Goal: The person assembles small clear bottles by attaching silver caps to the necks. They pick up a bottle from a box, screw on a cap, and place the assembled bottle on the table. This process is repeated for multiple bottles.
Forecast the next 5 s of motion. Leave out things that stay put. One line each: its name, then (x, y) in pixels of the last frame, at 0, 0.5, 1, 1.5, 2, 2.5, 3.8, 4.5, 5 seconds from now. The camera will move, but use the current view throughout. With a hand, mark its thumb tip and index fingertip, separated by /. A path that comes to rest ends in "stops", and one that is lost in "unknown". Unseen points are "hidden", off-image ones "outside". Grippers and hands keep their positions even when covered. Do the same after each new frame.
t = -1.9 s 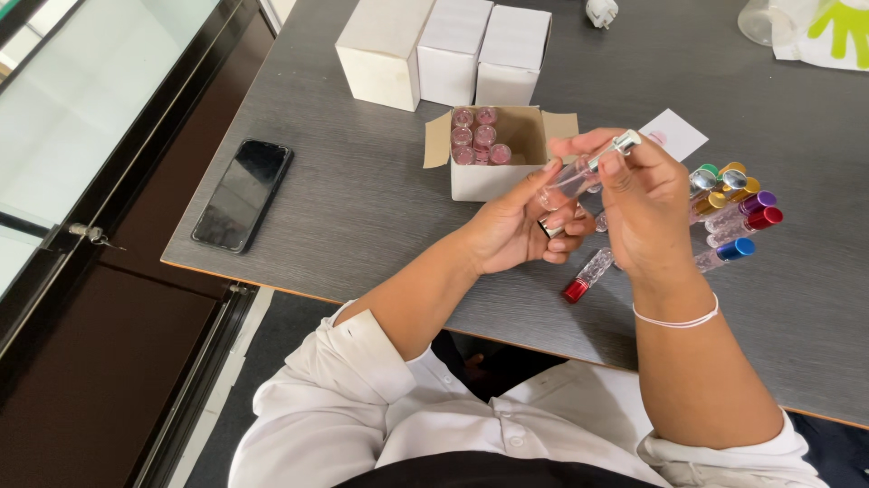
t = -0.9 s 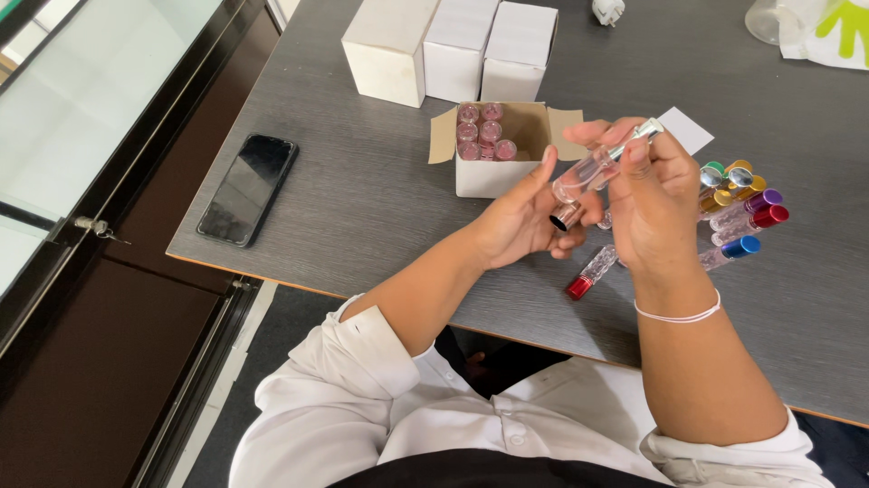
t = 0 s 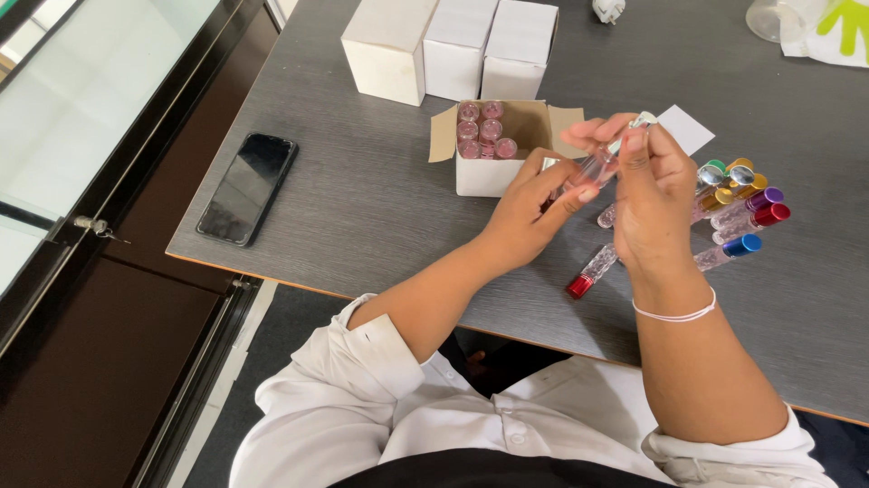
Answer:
clear glass spray bottle: (606, 160) (618, 157) (596, 156) (610, 161) (612, 158) (593, 174) (601, 166) (602, 162) (583, 164)
silver bottle cap: (551, 168) (553, 165) (550, 200) (556, 209) (563, 219) (570, 228) (561, 216) (562, 171) (529, 158)
left hand: (590, 190)/(585, 187) (581, 174)/(596, 184) (556, 150)/(578, 190) (580, 184)/(592, 205) (588, 184)/(596, 206) (558, 163)/(548, 226) (539, 143)/(590, 227) (582, 191)/(587, 212) (585, 198)/(560, 186)
right hand: (637, 129)/(602, 138) (668, 131)/(616, 128) (627, 139)/(590, 130) (639, 145)/(608, 152) (644, 136)/(605, 148) (616, 159)/(591, 147) (643, 138)/(606, 144) (630, 142)/(597, 153) (599, 162)/(568, 153)

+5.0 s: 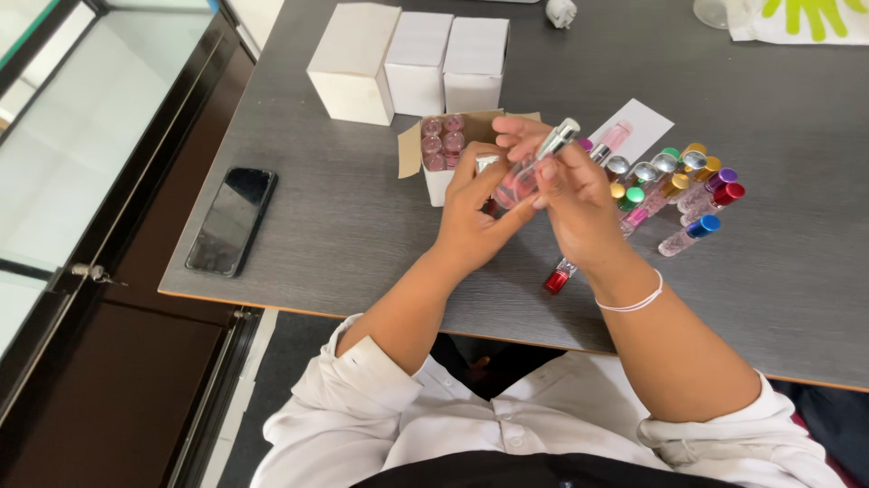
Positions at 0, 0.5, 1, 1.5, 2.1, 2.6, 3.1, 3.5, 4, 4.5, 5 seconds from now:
clear glass spray bottle: (534, 165) (520, 169) (521, 202) (506, 216) (558, 163) (553, 135) (510, 131) (473, 136) stops
silver bottle cap: (486, 165) (423, 132) (508, 188) (495, 200) (547, 133) (543, 94) (486, 134) (481, 142) (475, 151) stops
left hand: (542, 197)/(519, 188) (429, 140)/(414, 80) (528, 171)/(539, 150) (490, 187)/(523, 181) (488, 138)/(487, 102) (475, 175)/(477, 163) (473, 190)/(474, 171) (469, 191)/(469, 173) (467, 195)/(473, 174) (416, 153)/(441, 130) (381, 155)/(398, 148)
right hand: (543, 163)/(517, 157) (515, 173)/(491, 175) (533, 174)/(502, 221) (513, 182)/(490, 231) (564, 168)/(565, 136) (542, 140)/(570, 116) (513, 145)/(508, 120) (491, 146)/(477, 114) (490, 140)/(492, 109) (496, 104)/(493, 111) (470, 123)/(475, 116)

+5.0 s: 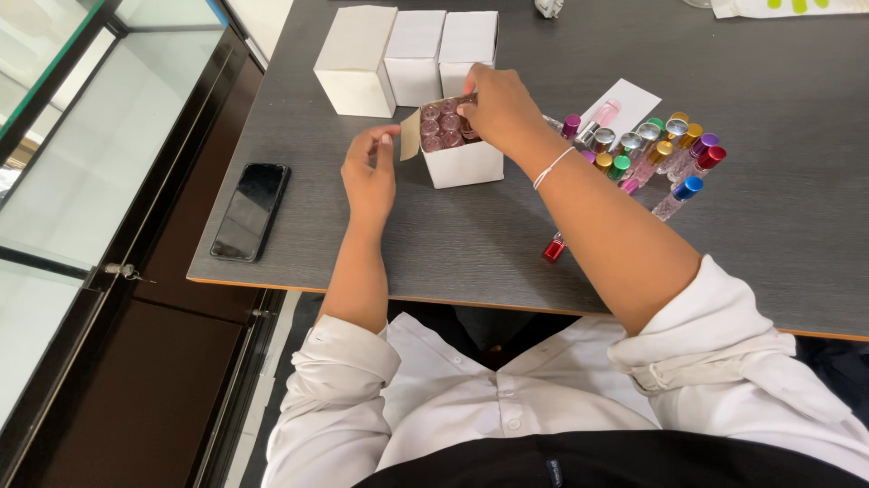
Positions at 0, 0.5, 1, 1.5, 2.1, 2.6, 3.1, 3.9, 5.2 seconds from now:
clear glass spray bottle: (641, 148) (641, 148) (641, 148) (641, 148) (641, 148) (641, 148) (657, 124) (816, 106) (794, 126)
silver bottle cap: (648, 133) (648, 133) (648, 133) (648, 133) (648, 133) (648, 133) (678, 104) (847, 74) (840, 88)
left hand: (383, 138)/(399, 132) (386, 141)/(404, 138) (385, 140)/(402, 139) (395, 139)/(411, 137) (392, 136)/(402, 130) (392, 136)/(402, 132) (393, 137)/(403, 132) (393, 135)/(403, 132) (394, 137)/(389, 113)
right hand: (464, 106)/(468, 99) (471, 93)/(469, 113) (533, 47)/(524, 67) (722, 68)/(661, 87) (676, 142)/(664, 110) (655, 151)/(640, 130) (684, 113)/(683, 96) (823, 56)/(809, 68) (799, 63)/(814, 85)

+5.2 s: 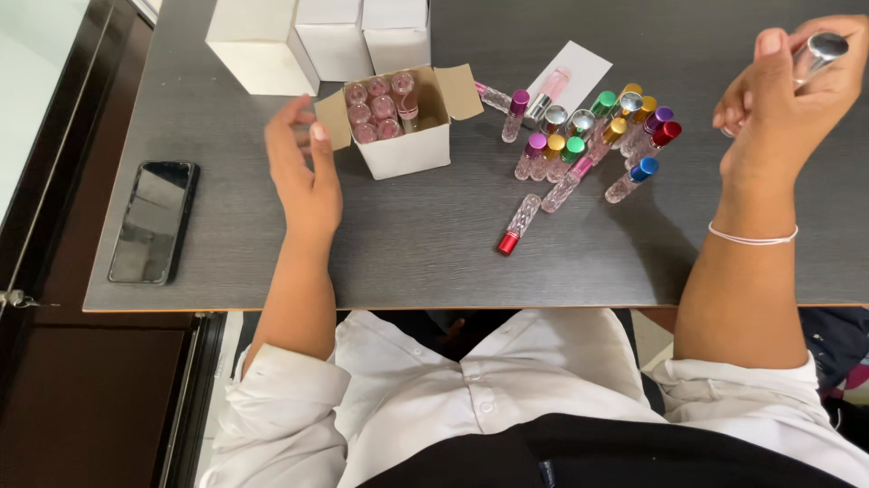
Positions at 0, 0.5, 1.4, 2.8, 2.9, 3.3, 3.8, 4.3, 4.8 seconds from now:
clear glass spray bottle: (767, 100) (671, 99) (476, 134) (464, 152) (458, 153) (432, 196) (437, 178) (471, 172) (511, 147)
silver bottle cap: (817, 56) (684, 51) (468, 93) (403, 153) (397, 161) (409, 174) (401, 139) (440, 128) (493, 99)
left hand: (314, 130)/(307, 97) (536, 133)/(551, 68) (443, 63)/(475, 79) (392, 94)/(420, 108) (373, 102)/(407, 129) (401, 141)/(399, 186) (423, 124)/(405, 174) (485, 115)/(457, 182) (548, 92)/(510, 112)
right hand: (777, 27)/(790, 52) (737, 36)/(647, 1) (474, 141)/(473, 74) (458, 162)/(469, 110) (452, 164)/(459, 113) (414, 202)/(415, 161) (429, 183)/(431, 171) (484, 144)/(454, 192) (515, 101)/(497, 171)

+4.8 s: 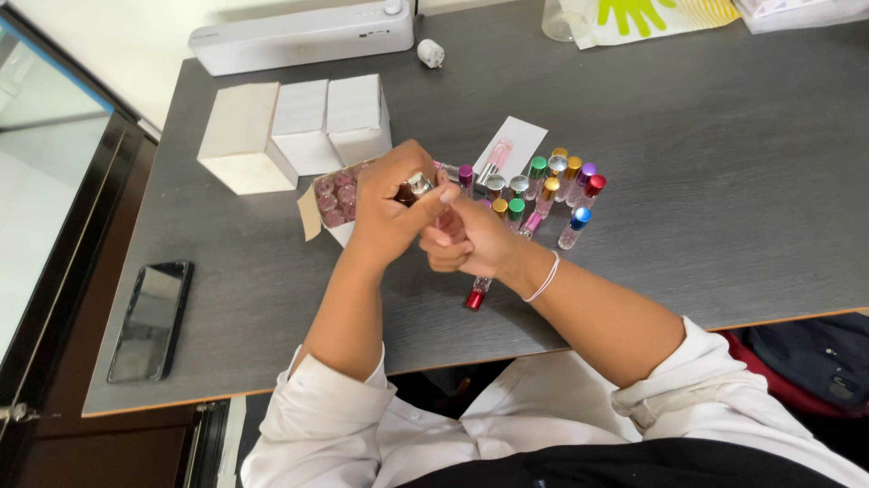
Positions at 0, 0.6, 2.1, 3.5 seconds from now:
clear glass spray bottle: (447, 220) (473, 155) (433, 145) (406, 154)
silver bottle cap: (414, 188) (426, 167) (430, 235) (415, 235)
left hand: (456, 179)/(433, 195) (435, 167)/(447, 158) (391, 153)/(434, 204) (384, 154)/(410, 202)
right hand: (449, 180)/(445, 238) (487, 160)/(452, 144) (440, 94)/(426, 136) (406, 130)/(382, 126)

